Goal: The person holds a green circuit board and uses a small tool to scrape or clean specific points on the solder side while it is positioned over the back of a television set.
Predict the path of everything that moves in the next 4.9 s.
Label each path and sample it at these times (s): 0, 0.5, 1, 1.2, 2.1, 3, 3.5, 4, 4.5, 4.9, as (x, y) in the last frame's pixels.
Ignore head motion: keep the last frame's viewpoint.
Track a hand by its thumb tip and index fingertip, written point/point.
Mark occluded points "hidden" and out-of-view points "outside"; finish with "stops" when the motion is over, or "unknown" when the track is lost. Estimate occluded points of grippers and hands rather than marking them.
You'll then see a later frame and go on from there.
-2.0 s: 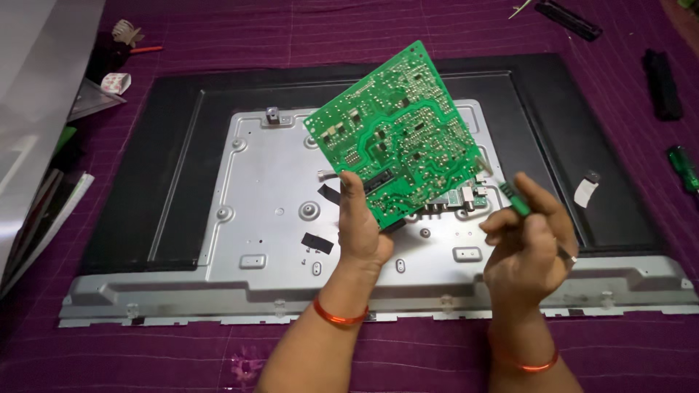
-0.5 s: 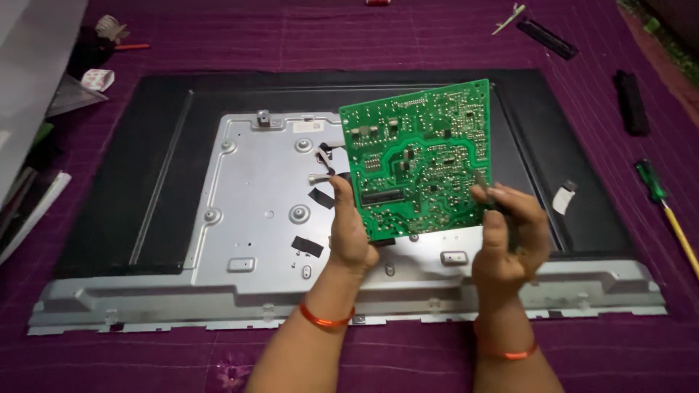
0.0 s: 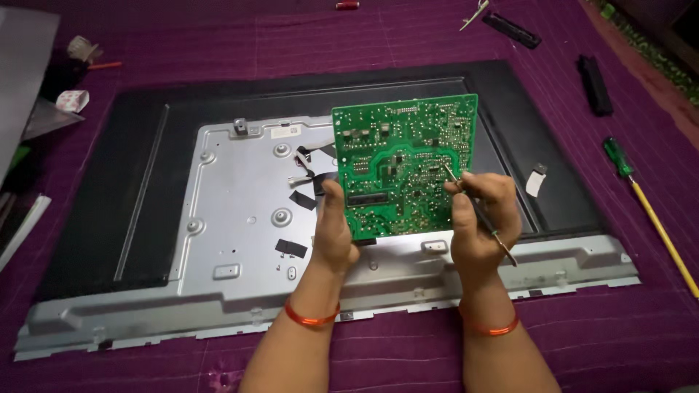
green circuit board: (404, 168) (402, 171) (413, 176) stops
green-handled metal scraper tool: (481, 215) (482, 216) (497, 216) (501, 217) (496, 219) (491, 216) stops
left hand: (324, 186)/(370, 167) (360, 195)/(370, 170) (380, 209)/(388, 185) (381, 214)/(387, 188) (362, 205)/(384, 178) (346, 198)/(380, 178) (344, 198)/(377, 176) (342, 194)/(379, 175) (339, 198)/(375, 179) (337, 191)/(381, 173)
right hand: (459, 193)/(464, 178) (452, 188)/(456, 185) (469, 192)/(470, 190) (471, 193)/(474, 191) (464, 193)/(466, 191) (464, 190)/(467, 186) (461, 191)/(462, 186) stops

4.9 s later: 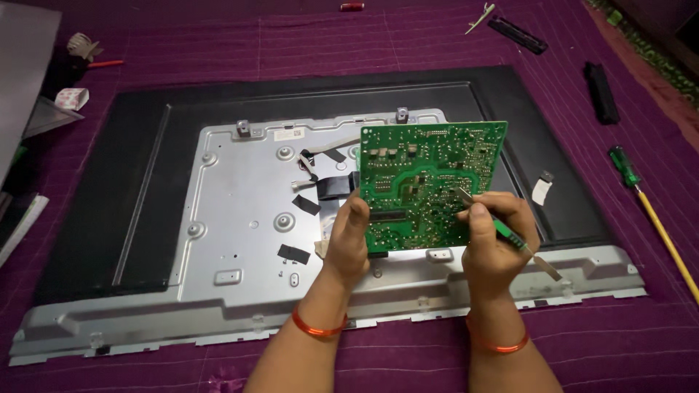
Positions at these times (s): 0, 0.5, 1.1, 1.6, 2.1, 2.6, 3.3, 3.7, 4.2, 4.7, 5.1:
green circuit board: (427, 188) (428, 189) (427, 189) (427, 188) (429, 188) (401, 173) (403, 178) (401, 179) (404, 177) (407, 177) (410, 179)
green-handled metal scraper tool: (508, 234) (509, 234) (504, 233) (507, 236) (510, 232) (495, 215) (472, 213) (467, 214) (469, 212) (467, 218) (479, 217)
left hand: (352, 203)/(394, 181) (353, 205)/(391, 183) (352, 204)/(392, 184) (350, 203)/(390, 183) (353, 203)/(392, 184) (332, 181)/(369, 165) (340, 185)/(369, 169) (339, 184)/(371, 170) (341, 183)/(370, 171) (350, 184)/(378, 171) (352, 185)/(382, 177)
right hand: (479, 205)/(479, 202) (482, 206)/(482, 202) (478, 204)/(478, 200) (477, 206)/(477, 203) (484, 204)/(485, 197) (483, 201)/(492, 185) (461, 200)/(459, 189) (455, 202)/(453, 191) (456, 200)/(456, 190) (456, 205)/(455, 193) (471, 205)/(467, 194)

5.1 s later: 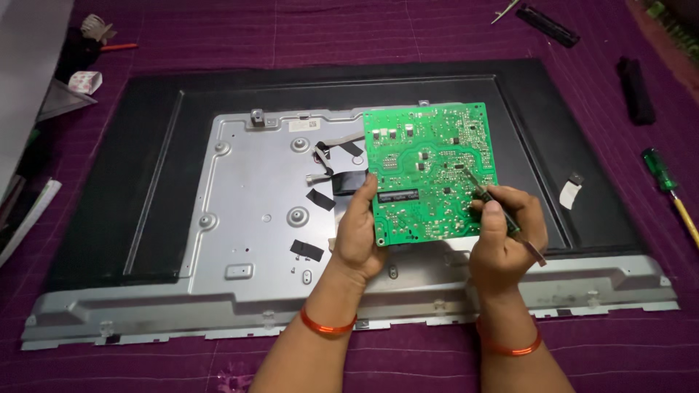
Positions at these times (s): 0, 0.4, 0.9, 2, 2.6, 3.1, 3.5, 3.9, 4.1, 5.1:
green circuit board: (430, 175) (433, 173) (437, 185) (442, 184) (461, 201) (464, 201) (462, 201) (462, 201) (462, 202) (451, 188)
green-handled metal scraper tool: (502, 215) (511, 228) (547, 209) (562, 210) (572, 217) (581, 242) (580, 244) (578, 245) (574, 244) (538, 219)
left hand: (371, 179)/(402, 172) (375, 189)/(405, 182) (369, 179)/(408, 175) (383, 190)/(408, 179) (421, 214)/(424, 197) (417, 212)/(422, 195) (416, 211)/(421, 196) (418, 213)/(421, 196) (420, 214)/(423, 196) (411, 202)/(415, 183)
right hand: (495, 203)/(491, 191) (505, 216)/(503, 204) (542, 207)/(546, 185) (567, 211)/(554, 183) (565, 206)/(567, 183) (570, 220)/(561, 217) (565, 222)/(559, 220) (562, 217)/(558, 217) (558, 214)/(559, 212) (524, 202)/(529, 186)

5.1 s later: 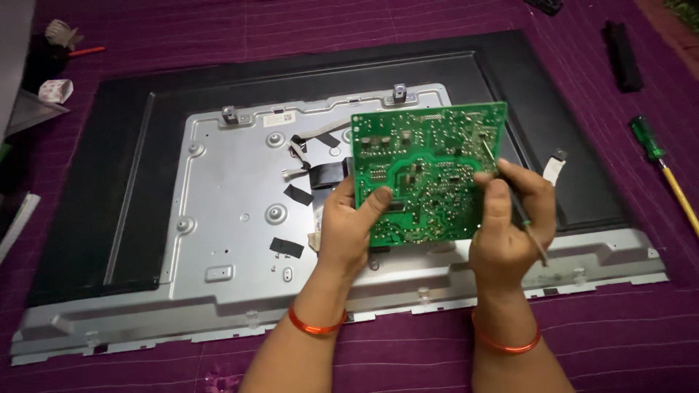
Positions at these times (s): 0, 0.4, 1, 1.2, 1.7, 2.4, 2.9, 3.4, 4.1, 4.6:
green-handled metal scraper tool: (514, 201) (466, 216) (455, 221) (439, 227) (445, 217) (445, 221) (436, 217) (435, 225) stops
left hand: (385, 192)/(390, 172) (379, 184)/(384, 168) (384, 186)/(385, 168) (399, 192)/(399, 179) (370, 178)/(399, 180) (369, 176)/(401, 179) (370, 180)/(399, 183) (364, 179)/(392, 180) (371, 183)/(398, 188) (370, 182)/(397, 190)
right hand: (500, 185)/(504, 168) (444, 200)/(441, 177) (429, 203)/(434, 193) (420, 216)/(421, 198) (428, 202)/(427, 185) (426, 202)/(420, 191) (418, 200)/(416, 186) (418, 208)/(414, 196) (415, 204)/(414, 190) (415, 209)/(411, 197)

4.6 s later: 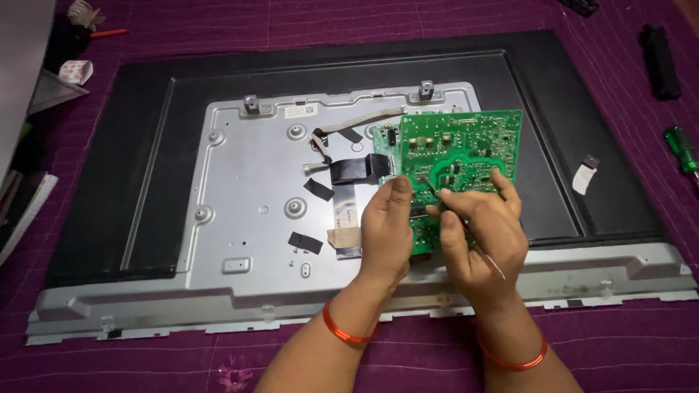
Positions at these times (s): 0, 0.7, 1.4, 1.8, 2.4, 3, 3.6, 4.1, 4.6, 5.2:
green circuit board: (459, 182) (456, 179) (460, 182) (450, 179) (448, 173) (471, 185) (471, 187) (469, 178) (467, 176) (479, 192)
green-handled metal scraper tool: (464, 228) (461, 228) (460, 224) (447, 224) (464, 218) (478, 227) (476, 228) (481, 218) (488, 206) (507, 202)
left hand: (397, 180)/(423, 189) (395, 179)/(419, 186) (401, 181)/(423, 190) (391, 178)/(416, 187) (406, 178)/(413, 172) (415, 186)/(429, 188) (414, 183)/(428, 196) (413, 177)/(425, 195) (413, 180)/(429, 186) (424, 190)/(426, 212)
right hand: (447, 210)/(442, 197) (445, 212)/(441, 200) (443, 209)/(441, 193) (430, 213)/(431, 195) (444, 204)/(444, 188) (454, 206)/(460, 197) (446, 204)/(453, 189) (450, 192)/(455, 182) (458, 180)/(466, 165) (475, 181)/(485, 161)

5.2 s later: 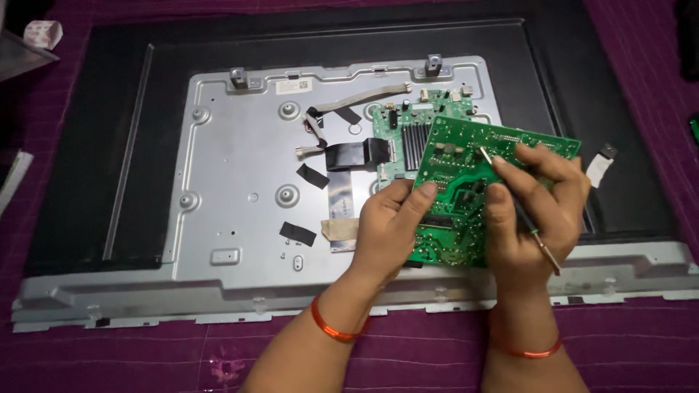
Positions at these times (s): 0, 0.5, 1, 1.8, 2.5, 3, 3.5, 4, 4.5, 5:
green circuit board: (488, 195) (484, 211) (482, 210) (479, 214) (483, 214) (435, 159) (392, 133) (398, 141) (424, 148) (439, 161)
green-handled metal scraper tool: (520, 210) (562, 209) (560, 209) (553, 209) (484, 266) (463, 371) (463, 369) (536, 265) (586, 212) (592, 210)
left hand: (426, 188)/(428, 211) (438, 195)/(436, 217) (439, 194)/(445, 210) (439, 194)/(430, 221) (435, 192)/(444, 203) (374, 160)/(391, 169) (328, 149)/(356, 152) (335, 151)/(360, 159) (360, 153)/(380, 159) (363, 159)/(385, 168)
right hand: (487, 187)/(499, 162) (527, 184)/(525, 172) (524, 185)/(524, 169) (516, 182)/(519, 168) (530, 174)/(533, 163) (535, 174)/(537, 166) (446, 339)/(459, 320) (544, 223)/(542, 211) (576, 199)/(547, 167) (532, 177)/(538, 165)

